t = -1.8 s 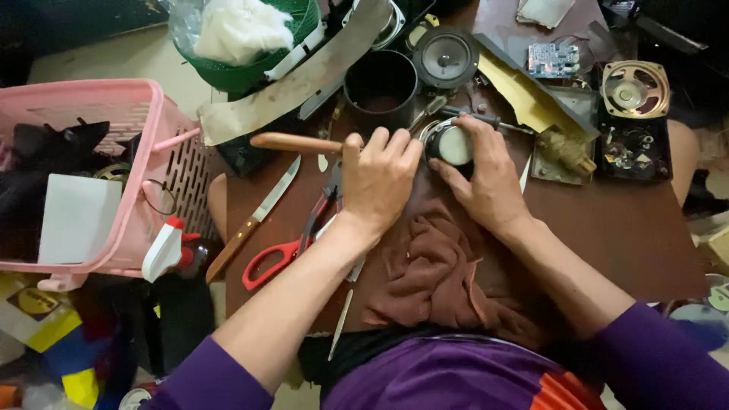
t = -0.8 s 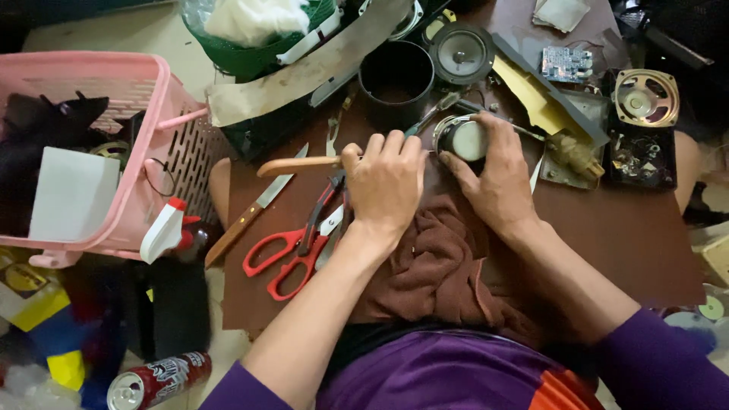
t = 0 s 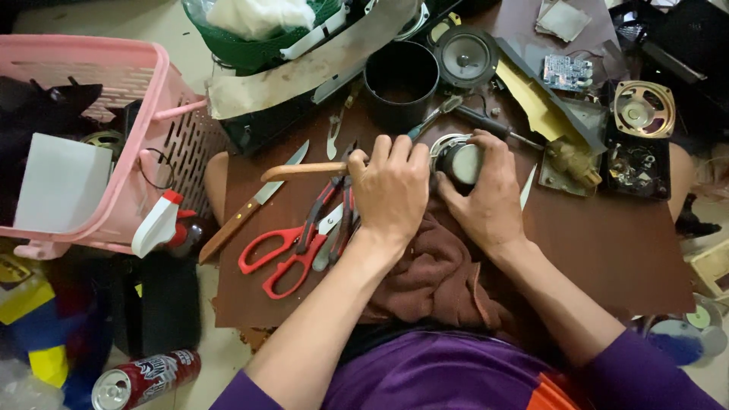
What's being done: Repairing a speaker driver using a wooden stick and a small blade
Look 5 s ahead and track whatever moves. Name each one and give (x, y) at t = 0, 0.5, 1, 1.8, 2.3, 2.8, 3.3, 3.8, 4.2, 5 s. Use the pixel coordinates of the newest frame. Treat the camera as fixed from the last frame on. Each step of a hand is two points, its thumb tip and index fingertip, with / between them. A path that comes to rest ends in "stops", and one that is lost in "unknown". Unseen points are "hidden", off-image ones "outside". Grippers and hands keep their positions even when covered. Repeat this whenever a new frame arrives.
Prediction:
wooden-handled knife: (343, 166) (343, 177) (362, 220) (365, 243) (360, 235) (356, 228) (431, 174) (441, 167) (438, 169) (457, 176)
black speaker driver with silver magnet: (464, 163) (465, 161) (466, 159) (466, 160) (465, 161) (469, 161) (476, 156) (486, 148) (478, 152) (501, 148)
small round brass-framed speaker: (448, 149) (448, 148) (443, 147) (447, 147) (446, 148) (444, 149) (444, 143) (451, 133) (444, 137) (479, 123)
left hand: (422, 152)/(418, 162) (423, 165)/(417, 172) (422, 181)/(418, 177) (419, 192)/(423, 183) (421, 176)/(415, 178) (416, 179)/(421, 177) (426, 177)/(425, 185) (439, 177)/(435, 185) (433, 182)/(431, 180) (449, 185)/(457, 188)
right hand: (441, 178)/(471, 141) (443, 178)/(473, 142) (447, 175)/(473, 138) (449, 176)/(474, 138) (447, 177)/(473, 140) (451, 177)/(476, 140) (456, 170)/(485, 136) (469, 151)/(506, 129) (455, 162)/(496, 133) (478, 147)/(530, 118)

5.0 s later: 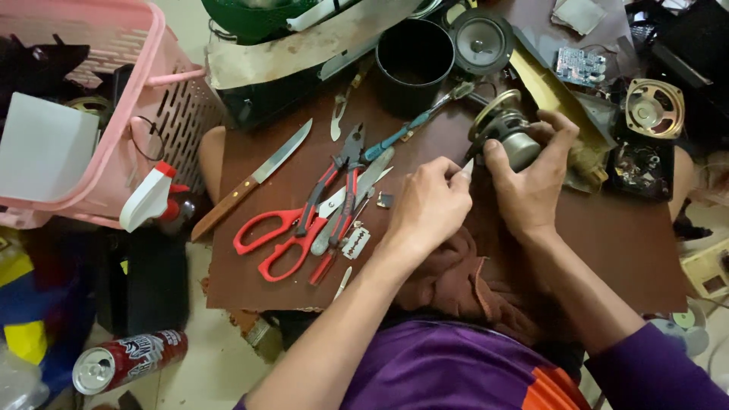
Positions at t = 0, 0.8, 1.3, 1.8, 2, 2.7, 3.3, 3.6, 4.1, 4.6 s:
wooden-handled knife: (466, 170) (438, 151) (454, 170) (453, 177) (356, 275) (353, 280) (355, 237) (356, 217) (369, 198) (355, 146)
black speaker driver with silver magnet: (511, 143) (478, 161) (475, 166) (475, 174) (470, 187) (464, 191) (456, 180) (475, 173) (471, 161) (470, 166)
small round brass-framed speaker: (497, 115) (483, 130) (479, 140) (468, 135) (481, 114) (476, 120) stops
left hand: (458, 178)/(464, 181) (469, 148)/(452, 154) (494, 171)/(455, 163) (493, 190)/(454, 171) (494, 202)/(450, 180) (489, 208)/(446, 183) (454, 189)/(439, 166) (461, 162)/(440, 163) (454, 143)/(450, 146) (447, 140)/(447, 139)
right hand: (489, 141)/(543, 114) (496, 137)/(502, 166) (518, 140)/(512, 143) (484, 148)/(481, 132) (492, 127)/(488, 119) (477, 125)/(487, 134) (474, 173)/(463, 179) (473, 165)/(471, 180) (491, 146)/(482, 164) (486, 152)/(478, 160)

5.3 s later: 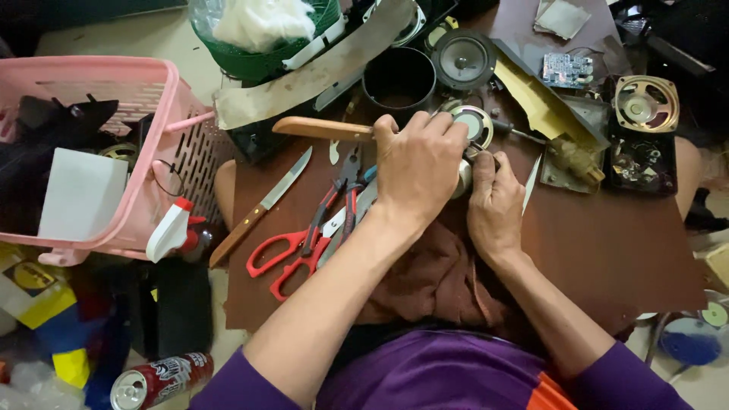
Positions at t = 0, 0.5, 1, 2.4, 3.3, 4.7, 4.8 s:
wooden-handled knife: (367, 133) (374, 123) (380, 119) (379, 125) (354, 161) (376, 139) (369, 153)
left hand: (450, 134)/(456, 139) (455, 129)/(462, 135) (457, 129)/(464, 132) (461, 134)/(465, 135) (448, 146)/(437, 145) (472, 149)/(467, 151) (463, 148)/(457, 148)
right hand: (482, 156)/(476, 170) (484, 152)/(477, 172) (485, 151)/(478, 171) (483, 153)/(479, 180) (445, 182)/(476, 170) stops

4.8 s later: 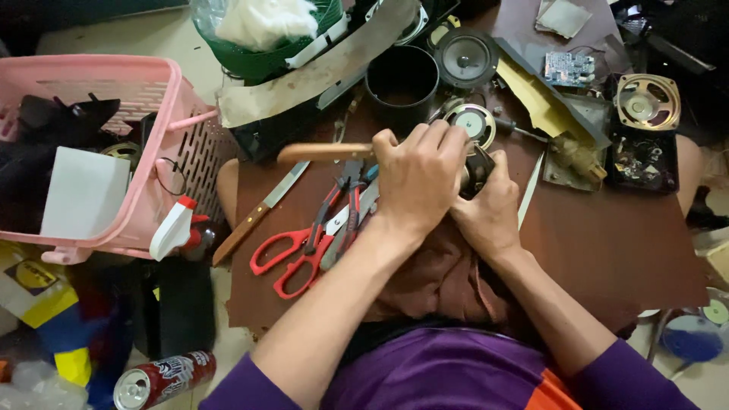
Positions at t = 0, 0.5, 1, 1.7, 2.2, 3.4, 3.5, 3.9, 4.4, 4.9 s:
wooden-handled knife: (368, 150) (372, 141) (374, 138) (378, 140) (376, 139) (370, 133) (372, 131) (373, 154) (376, 151) (377, 142)
left hand: (463, 144)/(457, 144) (469, 142)/(465, 140) (460, 142)/(468, 139) (468, 143)/(470, 140) (468, 135)/(470, 132) (464, 133)/(461, 129) (464, 136)/(461, 131) (455, 143)/(454, 135) (459, 142)/(459, 132) (460, 141)/(466, 133)

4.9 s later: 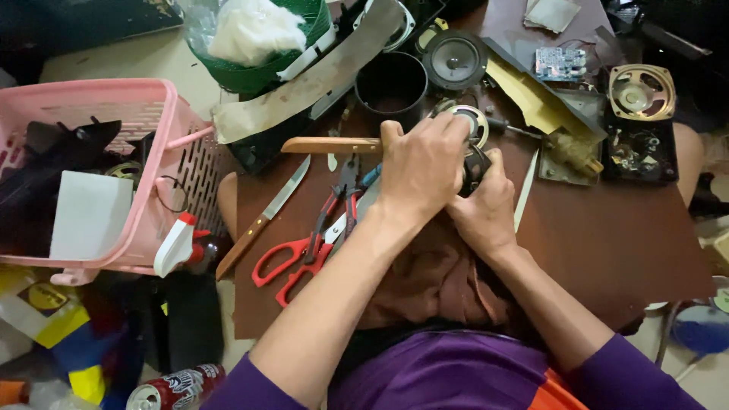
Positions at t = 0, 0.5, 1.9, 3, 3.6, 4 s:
wooden-handled knife: (374, 146) (373, 147) (370, 161) (373, 158) (372, 158) (378, 148)

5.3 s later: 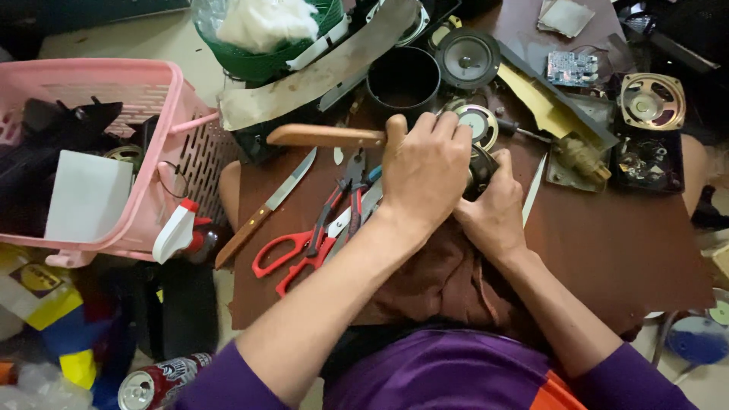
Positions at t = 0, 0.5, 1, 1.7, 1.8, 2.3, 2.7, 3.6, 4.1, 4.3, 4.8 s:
wooden-handled knife: (374, 139) (378, 134) (374, 144) (384, 129) (381, 132) (374, 145) (380, 132) (374, 140) (371, 154) stops

